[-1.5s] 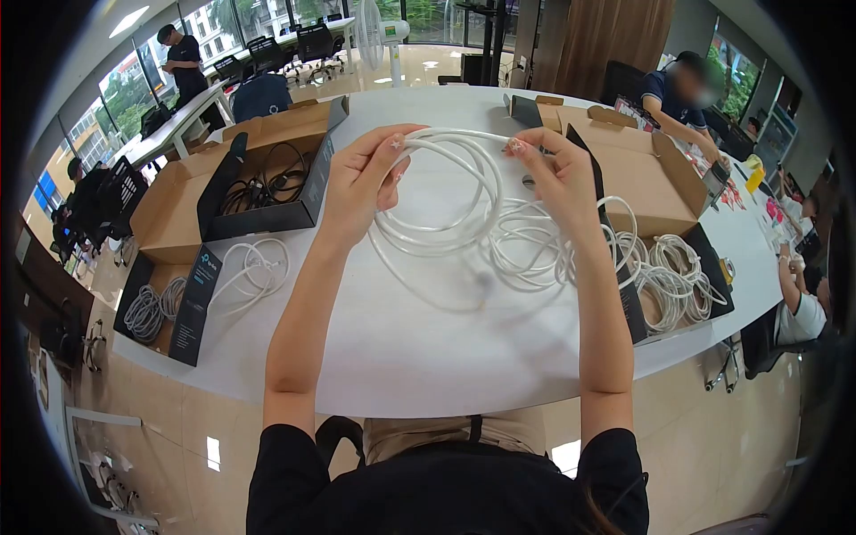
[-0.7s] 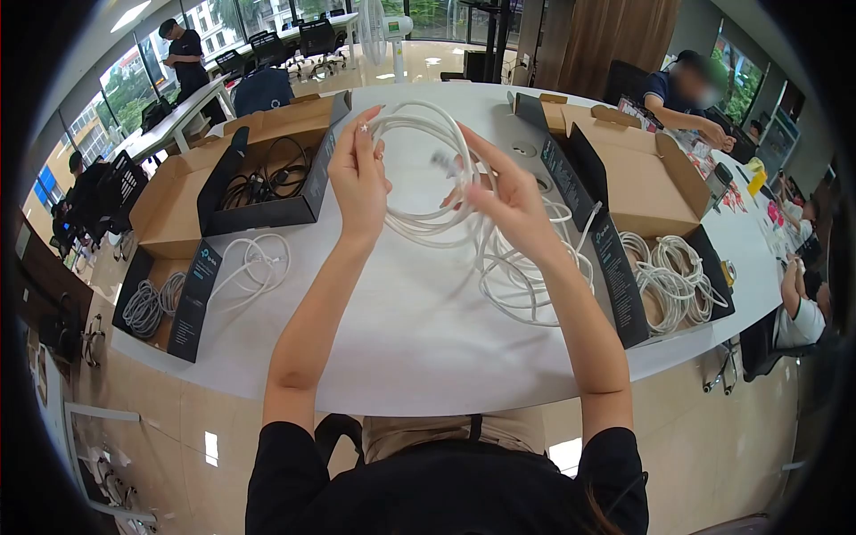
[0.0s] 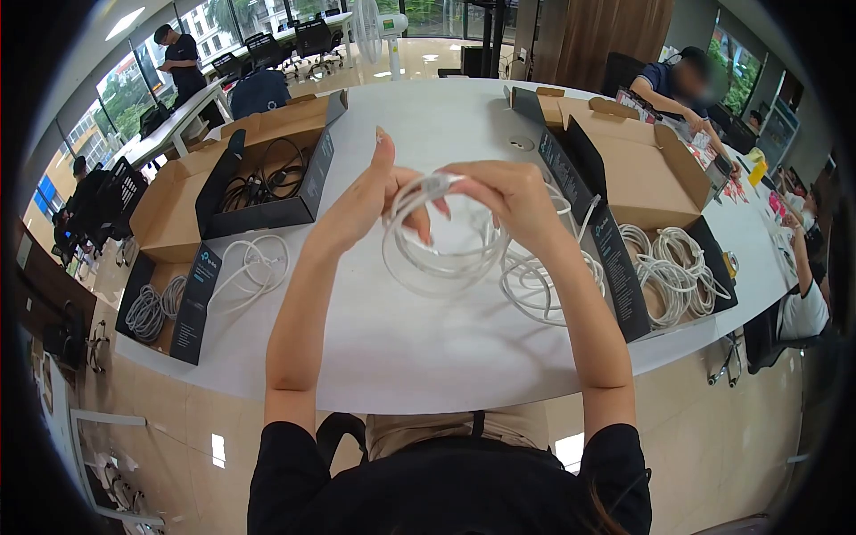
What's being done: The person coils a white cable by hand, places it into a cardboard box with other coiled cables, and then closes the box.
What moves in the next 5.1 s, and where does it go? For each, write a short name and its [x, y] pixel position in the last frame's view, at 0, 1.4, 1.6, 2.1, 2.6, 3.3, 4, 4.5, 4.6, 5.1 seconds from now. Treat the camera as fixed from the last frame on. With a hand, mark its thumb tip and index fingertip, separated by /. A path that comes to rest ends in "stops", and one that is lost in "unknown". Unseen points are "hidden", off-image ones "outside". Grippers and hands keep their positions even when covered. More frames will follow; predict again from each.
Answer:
long white network cable: [445, 234] [198, 129] [159, 172] [160, 164] [218, 130] [237, 119] [184, 139] [98, 189] [95, 190] [349, 128]
left hand: [407, 147]/[430, 217] [143, 162]/[154, 159] [117, 212]/[127, 209] [116, 194]/[130, 188] [152, 142]/[175, 127] [156, 139]/[180, 122] [99, 190]/[113, 181] [81, 238]/[92, 236] [85, 234]/[96, 233] [234, 124]/[282, 125]
right hand: [454, 185]/[449, 173] [616, 113]/[601, 96] [680, 140]/[668, 125] [690, 138]/[674, 119] [535, 188]/[547, 201] [389, 377]/[416, 341] [279, 244]/[280, 191] [601, 103]/[585, 98] [643, 110]/[629, 101] [508, 221]/[509, 52]

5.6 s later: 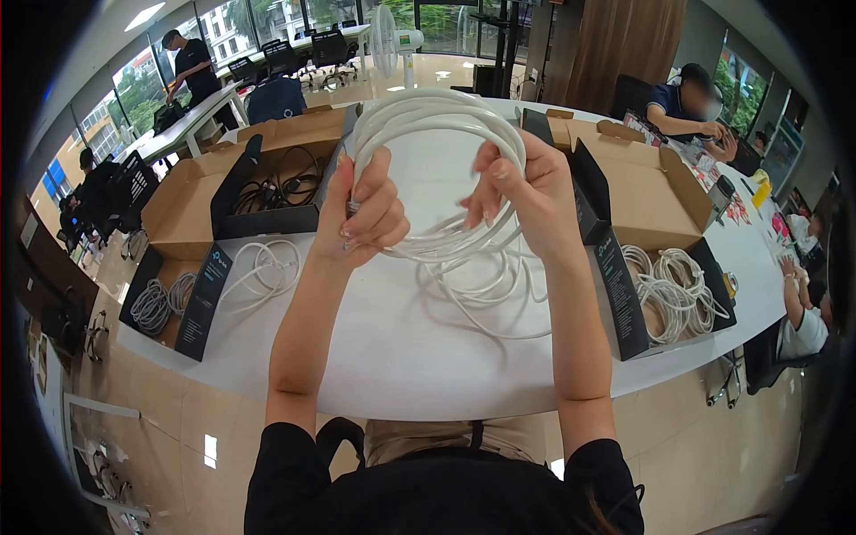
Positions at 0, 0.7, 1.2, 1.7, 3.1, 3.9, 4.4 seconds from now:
long white network cable: [435, 174] [453, 236] [377, 140] [358, 138] [450, 211] [418, 168] [409, 153]
left hand: [330, 149]/[352, 197] [430, 204]/[434, 212] [274, 136]/[311, 150] [246, 136]/[285, 154] [382, 234]/[405, 110] [336, 127]/[357, 175] [338, 123]/[360, 148]
right hand: [479, 165]/[466, 149] [453, 218]/[460, 186] [444, 165]/[426, 158] [486, 136]/[460, 151] [471, 170]/[462, 184] [464, 254]/[453, 161] [508, 205]/[512, 161]

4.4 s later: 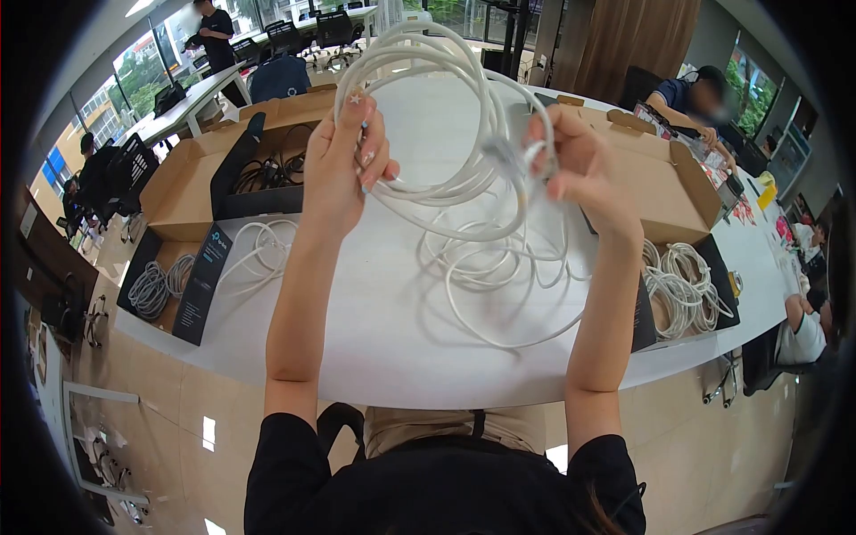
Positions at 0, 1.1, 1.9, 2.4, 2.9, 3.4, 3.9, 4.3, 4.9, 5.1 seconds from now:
long white network cable: [428, 127] [444, 235] [368, 274] [282, 330] [262, 309] [125, 341] [189, 348] [266, 315] [327, 283] [376, 276]
left hand: [351, 93]/[374, 121] [380, 235]/[423, 235] [328, 271]/[339, 272] [238, 334]/[255, 330] [207, 321]/[220, 316] [104, 367]/[104, 365] [157, 376]/[159, 363] [212, 342]/[222, 337] [278, 316]/[294, 288] [326, 323]/[356, 294]
right hand: [533, 187]/[536, 141] [472, 219]/[466, 184] [526, 190]/[519, 198] [523, 133]/[524, 125] [485, 313]/[492, 296] [594, 185]/[597, 185] [545, 85]/[544, 78] [456, 243]/[444, 216] [361, 360]/[391, 207] [398, 267]/[399, 220]

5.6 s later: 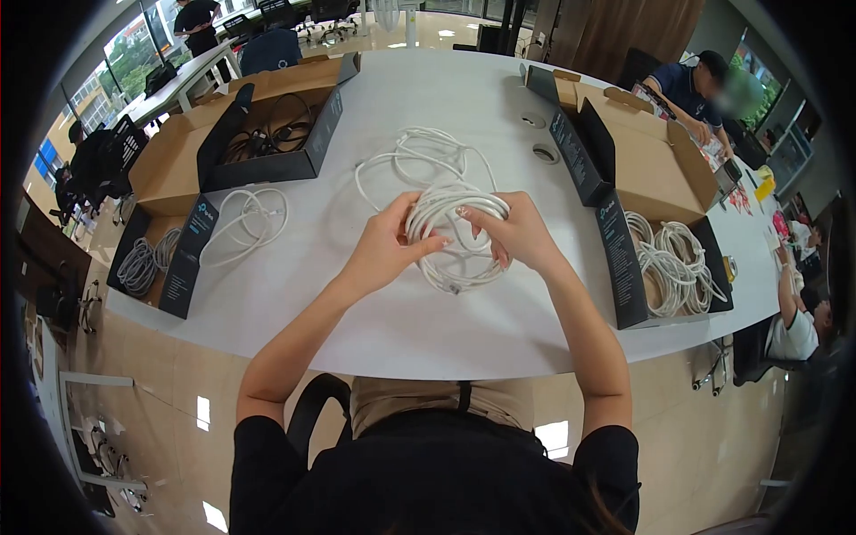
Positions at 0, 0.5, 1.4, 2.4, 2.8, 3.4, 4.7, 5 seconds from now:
long white network cable: [455, 234] [423, 200] [455, 197] [459, 223] [455, 220] [447, 215] [451, 255] [446, 269]
left hand: [439, 238]/[435, 199] [383, 206]/[394, 205] [443, 241]/[447, 219] [422, 245]/[436, 208] [429, 253]/[424, 238] [413, 240]/[404, 227] [437, 250]/[449, 238] [443, 248]/[453, 255]
right hand: [464, 212]/[476, 231] [439, 247]/[462, 193] [484, 210]/[472, 207] [472, 215]/[488, 180] [491, 195]/[483, 194] [510, 187]/[488, 174] [468, 215]/[473, 215] [452, 234]/[462, 235]

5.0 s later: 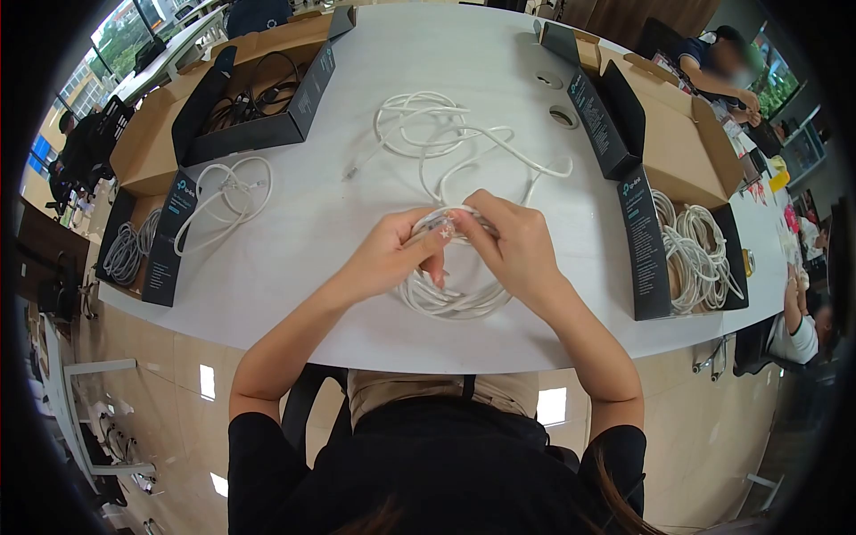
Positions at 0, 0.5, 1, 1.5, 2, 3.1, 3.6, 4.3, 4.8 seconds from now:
long white network cable: [452, 257] [453, 246] [425, 193] [462, 189] [453, 220] [456, 237] [406, 180] [428, 181] [426, 182]
left hand: [449, 231]/[461, 238] [414, 193]/[431, 226] [348, 160]/[379, 179] [393, 179]/[426, 196] [437, 208]/[425, 170] [418, 200]/[423, 190] [343, 159]/[369, 157] [365, 171]/[387, 173] [364, 174]/[378, 177]
right hand: [461, 214]/[472, 214] [484, 193]/[475, 192] [472, 203]/[473, 185] [512, 171]/[495, 164] [477, 201]/[467, 174] [498, 181]/[459, 196] [493, 180]/[467, 194] [491, 181]/[491, 177] [466, 197]/[476, 167]

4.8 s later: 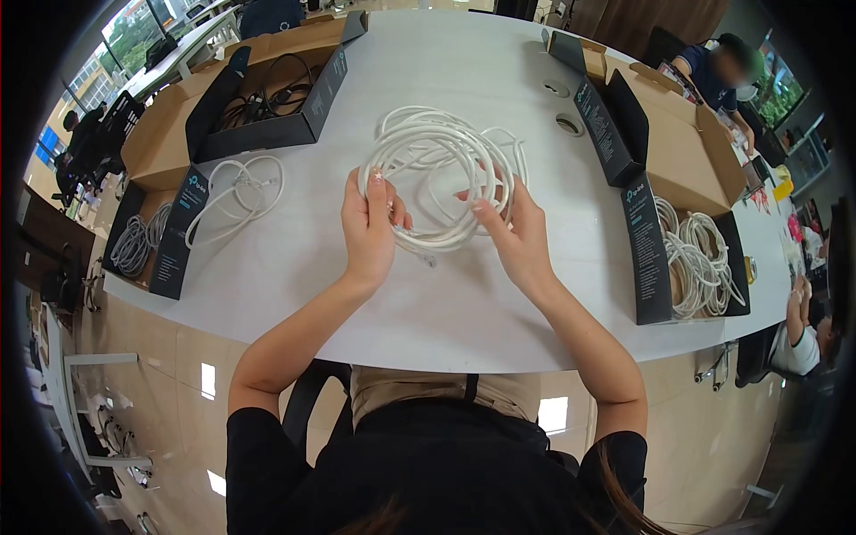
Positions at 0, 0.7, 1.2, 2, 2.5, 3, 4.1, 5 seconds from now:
long white network cable: [436, 183] [470, 187] [453, 193] [462, 199] [469, 196] [452, 204] [464, 179] [454, 215]
left hand: [377, 174]/[390, 177] [409, 195]/[420, 214] [397, 176]/[395, 141] [386, 168]/[406, 134] [414, 226]/[436, 155] [404, 178]/[426, 199] [420, 197]/[445, 212] [402, 181]/[413, 200]
right hand: [474, 199]/[484, 170] [504, 174]/[506, 161] [501, 185]/[497, 180] [515, 181]/[504, 172] [518, 176]/[508, 171] [489, 190]/[488, 178] [512, 190]/[522, 141] [518, 187]/[479, 157]

